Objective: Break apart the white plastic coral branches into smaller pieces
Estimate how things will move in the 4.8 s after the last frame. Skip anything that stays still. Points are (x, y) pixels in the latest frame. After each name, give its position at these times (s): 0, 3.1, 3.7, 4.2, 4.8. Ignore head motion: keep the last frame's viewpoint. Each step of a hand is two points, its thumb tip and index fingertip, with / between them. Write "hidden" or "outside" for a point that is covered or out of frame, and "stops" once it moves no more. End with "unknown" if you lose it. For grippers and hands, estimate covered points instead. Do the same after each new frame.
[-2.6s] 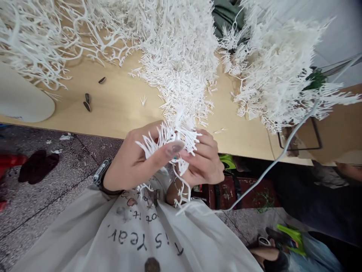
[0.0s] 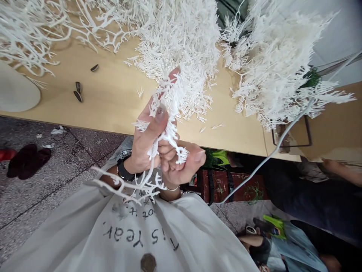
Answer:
white plastic coral branch: (161, 144) (163, 144) (164, 156) (156, 155) (151, 157)
left hand: (166, 110)/(179, 81) (172, 107)/(187, 95) (181, 127)/(192, 98) (173, 124)/(185, 82) (173, 132)/(186, 93)
right hand: (200, 156)/(174, 171) (203, 119)/(204, 114) (171, 137)/(173, 133) (182, 139)/(177, 135) (167, 136)/(169, 145)

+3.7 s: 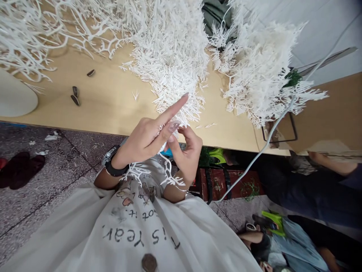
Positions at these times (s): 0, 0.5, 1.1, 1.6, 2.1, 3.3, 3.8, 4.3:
white plastic coral branch: (161, 153) (153, 152) (148, 155) (147, 154) (164, 149) (167, 142) (161, 141) (156, 141)
left hand: (175, 125)/(184, 98) (168, 123)/(176, 84) (168, 130)/(179, 94) (180, 149)/(194, 109) (185, 147)/(200, 106) (186, 149)/(204, 112) unknown
right hand: (167, 136)/(169, 132) (177, 137)/(172, 133) (162, 135)/(166, 143) (184, 132)/(181, 152) (215, 126)/(192, 138) (192, 133)/(188, 153) (229, 118)/(208, 129) (186, 126)/(180, 119)

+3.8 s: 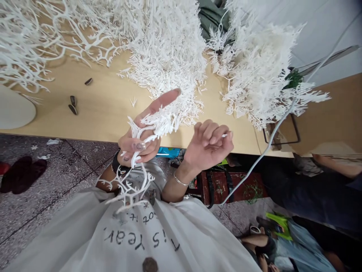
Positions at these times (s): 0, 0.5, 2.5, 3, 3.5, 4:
right hand: (225, 126)/(205, 137) (181, 135)/(176, 128) (181, 129)/(175, 135) (185, 132)/(177, 133) (261, 149)/(249, 143) (197, 122)/(195, 115)

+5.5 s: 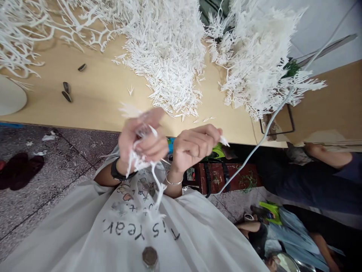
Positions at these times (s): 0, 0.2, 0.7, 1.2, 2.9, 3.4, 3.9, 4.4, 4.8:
white plastic coral branch: hidden (142, 147) (162, 147) (162, 153) (169, 163) (167, 161) (163, 146) (158, 142) (163, 137)
right hand: (223, 134)/(212, 151) (244, 136)/(215, 150) (201, 106)/(197, 105) (179, 129)/(178, 127) unknown

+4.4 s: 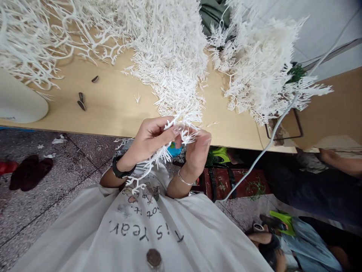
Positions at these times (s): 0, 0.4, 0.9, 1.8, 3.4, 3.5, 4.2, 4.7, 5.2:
white plastic coral branch: (165, 147) (170, 143) (162, 142) (167, 146) (163, 164) (163, 164) (157, 148) (147, 156) (154, 148)
left hand: (186, 128)/(177, 145) (170, 116)/(170, 116) (160, 106)/(158, 114) (174, 112)/(174, 124) (194, 149)/(180, 164) (190, 145)/(175, 159) (181, 124)/(167, 142) (182, 141)/(159, 154) (177, 118)/(164, 136)
right hand: (202, 133)/(181, 142) (191, 125)/(180, 153) (189, 114)/(185, 113) (174, 132)/(170, 148) (190, 144)/(178, 162) unknown

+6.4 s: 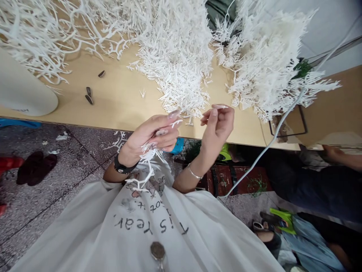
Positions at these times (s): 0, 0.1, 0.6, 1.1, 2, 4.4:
white plastic coral branch: (152, 155) (154, 153) (164, 137) (188, 149) (180, 142) (172, 150)
left hand: (186, 110)/(157, 136) (180, 99)/(162, 132) (167, 95)/(168, 111) (194, 125)/(191, 128) (193, 139)/(187, 140) (197, 137)/(174, 152)
right hand: (219, 113)/(216, 115) (214, 112)/(221, 102) (172, 137)/(172, 139) (209, 129)/(198, 140) (216, 129)/(190, 130) (240, 136)/(221, 153)

